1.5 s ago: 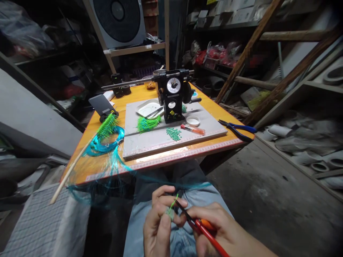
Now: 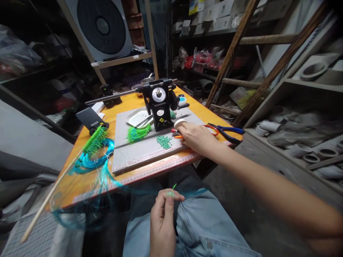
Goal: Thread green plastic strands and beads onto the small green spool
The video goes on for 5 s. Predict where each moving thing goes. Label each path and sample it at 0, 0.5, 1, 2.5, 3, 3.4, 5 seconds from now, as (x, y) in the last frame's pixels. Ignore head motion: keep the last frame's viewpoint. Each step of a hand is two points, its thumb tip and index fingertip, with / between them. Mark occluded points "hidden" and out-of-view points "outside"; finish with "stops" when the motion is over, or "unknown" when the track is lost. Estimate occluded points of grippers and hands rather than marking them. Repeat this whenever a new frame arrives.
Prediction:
translucent orange lighter: (177, 132) (212, 174) (201, 172) (197, 174) (210, 171) (197, 123) hidden
orange-handled needle tool: (179, 137) (219, 182) (206, 180) (204, 180) (215, 180) (204, 129) hidden
short green plastic strand: (174, 188) (185, 175) (190, 172) hidden (190, 172) (185, 175) hidden
left hand: (171, 194)/(182, 201) (182, 178)/(189, 184) (188, 174)/(192, 176) (189, 172)/(195, 176) (188, 174)/(193, 179) (184, 177)/(189, 184) unknown
right hand: (184, 136)/(179, 135) (209, 167)/(202, 172) (198, 162)/(195, 180) (196, 163)/(194, 182) (213, 162)/(200, 168) (206, 128)/(197, 119) unknown

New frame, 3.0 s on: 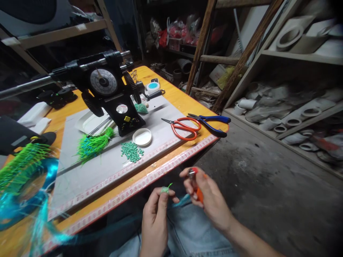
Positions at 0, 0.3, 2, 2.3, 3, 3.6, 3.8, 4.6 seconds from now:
translucent orange lighter: (193, 180) (170, 120) hidden (165, 132) stops
orange-handled needle tool: (200, 193) (179, 128) hidden hidden outside outside outside outside
short green plastic strand: (169, 186) (161, 198) hidden hidden outside outside outside outside
left hand: (167, 190)/(174, 194) (159, 203)/(167, 208) unknown
right hand: (196, 169)/(181, 177) (182, 127)/(168, 115) unknown

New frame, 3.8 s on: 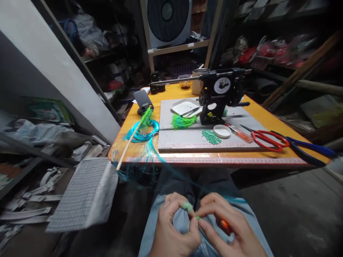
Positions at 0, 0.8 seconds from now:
orange-handled needle tool: (225, 226) (199, 224)
short green plastic strand: (198, 218) (178, 217)
left hand: (193, 220)/(193, 223) (174, 215)/(172, 224)
right hand: (200, 219)/(198, 223) (181, 219)/(175, 219)

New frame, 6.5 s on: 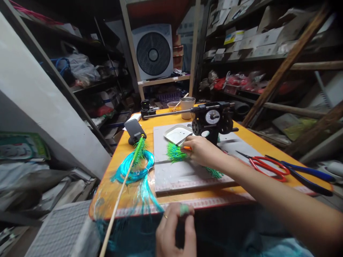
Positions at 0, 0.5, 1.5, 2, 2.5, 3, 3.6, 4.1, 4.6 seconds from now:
translucent orange lighter: hidden (240, 161) (240, 161) (240, 161) (240, 161) (240, 161) (240, 161) (240, 161) (233, 156)
orange-handled needle tool: (187, 148) (240, 227) outside outside outside outside outside outside (245, 162)
long green plastic strand: hidden (205, 191) outside outside outside outside outside outside (238, 240)
left hand: (184, 213)/(190, 211) (194, 213)/(195, 218) outside outside outside outside outside outside (245, 244)/(226, 235)
right hand: (183, 149)/(186, 154) (218, 204)/(203, 208) outside outside outside outside outside outside (247, 164)/(240, 158)

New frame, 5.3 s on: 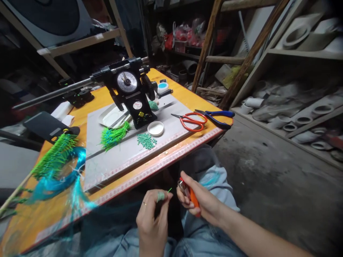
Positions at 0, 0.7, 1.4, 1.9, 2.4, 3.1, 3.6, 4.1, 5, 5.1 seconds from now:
translucent orange lighter: (184, 189) (176, 186) (169, 125) (176, 125) stops
orange-handled needle tool: (195, 201) (185, 193) (177, 136) (181, 234) outside (189, 243) (189, 232) (182, 237) outside outside
long green plastic strand: (169, 191) (168, 181) (160, 199) (162, 223) (164, 249) (170, 231) (168, 231) (158, 227) outside outside
left hand: (166, 196)/(170, 200) (164, 185)/(166, 185) (158, 202)/(153, 208) (150, 231)/(147, 238) (156, 253)/(144, 246) (139, 220)/(135, 216) (134, 223)/(134, 219) (124, 248)/(129, 239) outside outside
right hand: (180, 172)/(183, 200) (172, 174)/(173, 191) (179, 131)/(167, 121) (155, 256)/(153, 246) (170, 253)/(161, 253) (164, 236)/(163, 240) (163, 236)/(161, 241) (163, 247)/(164, 253) outside outside

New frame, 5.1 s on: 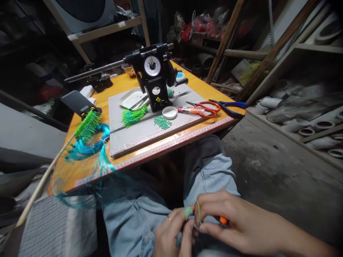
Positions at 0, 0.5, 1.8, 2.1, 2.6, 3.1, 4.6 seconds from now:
orange-handled needle tool: (223, 221) (219, 181) (203, 194) (204, 194) (204, 194) stops
long green plastic strand: (198, 208) (198, 167) (188, 177) (188, 177) (189, 176) (194, 176) (194, 179)
left hand: (193, 219)/(199, 209) (177, 203)/(176, 203) (176, 184)/(180, 195) (177, 184)/(180, 195) (176, 185)/(180, 195) (176, 186)/(181, 194) (178, 188)/(181, 197)
right hand: (203, 226)/(198, 234) (191, 185)/(189, 190) (182, 181)/(182, 179) (182, 181)/(182, 179) (182, 182)/(182, 181) (181, 185)/(182, 182) (180, 188)/(182, 184)

